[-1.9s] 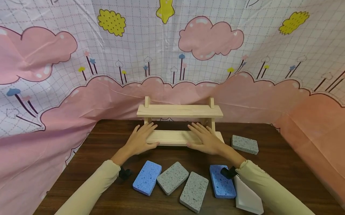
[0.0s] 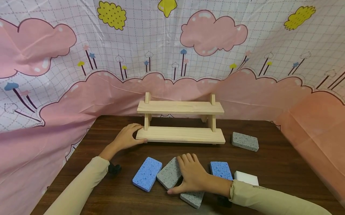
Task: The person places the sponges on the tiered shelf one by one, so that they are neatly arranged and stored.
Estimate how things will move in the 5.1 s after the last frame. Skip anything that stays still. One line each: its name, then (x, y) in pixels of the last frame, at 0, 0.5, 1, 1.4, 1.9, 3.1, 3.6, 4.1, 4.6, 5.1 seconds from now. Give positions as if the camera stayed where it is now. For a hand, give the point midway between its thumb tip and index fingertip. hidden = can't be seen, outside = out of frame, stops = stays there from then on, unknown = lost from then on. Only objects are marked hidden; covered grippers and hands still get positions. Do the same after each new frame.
gray speckled sponge: (171, 174) (171, 173) (172, 172) (173, 170) (176, 154) (176, 110) (171, 101) (164, 100) (159, 101) (157, 103)
right hand: (175, 171) (175, 170) (177, 169) (178, 166) (181, 152) (183, 109) (177, 100) (170, 100) (165, 101) (163, 102)

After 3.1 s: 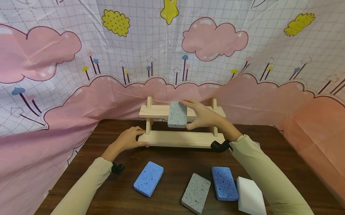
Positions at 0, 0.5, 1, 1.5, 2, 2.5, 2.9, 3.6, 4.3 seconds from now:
gray speckled sponge: (178, 114) (172, 105) (166, 104) (161, 105) (159, 107) stops
right hand: (185, 113) (179, 104) (172, 104) (167, 105) (164, 106) (163, 107) (163, 108) (165, 106) (167, 108)

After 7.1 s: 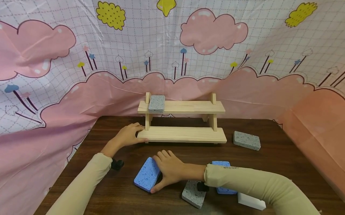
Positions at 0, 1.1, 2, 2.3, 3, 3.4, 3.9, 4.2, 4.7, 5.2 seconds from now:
blue speckled sponge: (148, 174) (146, 173) (155, 171) (159, 166) (169, 151) (173, 140) (177, 124) (178, 115) (180, 104) (179, 97)
right hand: (155, 172) (151, 172) (159, 166) (164, 161) (174, 147) (178, 137) (183, 122) (184, 115) (186, 103) (185, 97)

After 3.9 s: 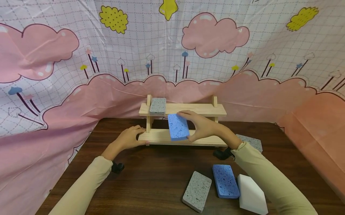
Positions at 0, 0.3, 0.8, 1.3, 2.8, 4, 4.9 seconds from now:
blue speckled sponge: (178, 127) (179, 118) (181, 106) (181, 99) (174, 106) (177, 107) (178, 107)
right hand: (184, 125) (185, 117) (187, 105) (186, 100) (178, 106) (181, 107) (184, 107)

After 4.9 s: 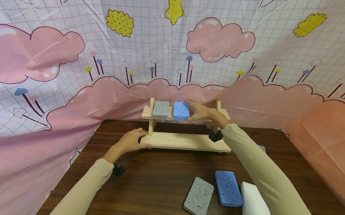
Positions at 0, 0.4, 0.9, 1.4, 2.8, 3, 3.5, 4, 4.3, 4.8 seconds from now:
right hand: (188, 110) (189, 109) (191, 113) (198, 127) (220, 168) (221, 171) (225, 177) (228, 182) stops

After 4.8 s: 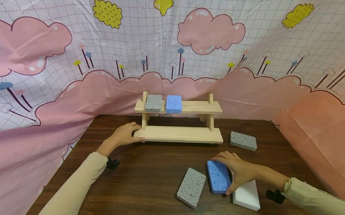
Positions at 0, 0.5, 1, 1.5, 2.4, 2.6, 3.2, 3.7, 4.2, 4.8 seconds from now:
darker blue speckled sponge: (219, 177) (217, 173) (214, 169) (213, 167) (213, 166) (213, 166) (211, 165) (211, 162) (209, 156) (207, 148)
right hand: (218, 174) (216, 170) (215, 166) (213, 164) (215, 165) (215, 165) (213, 163) (213, 160) (211, 154) (209, 146)

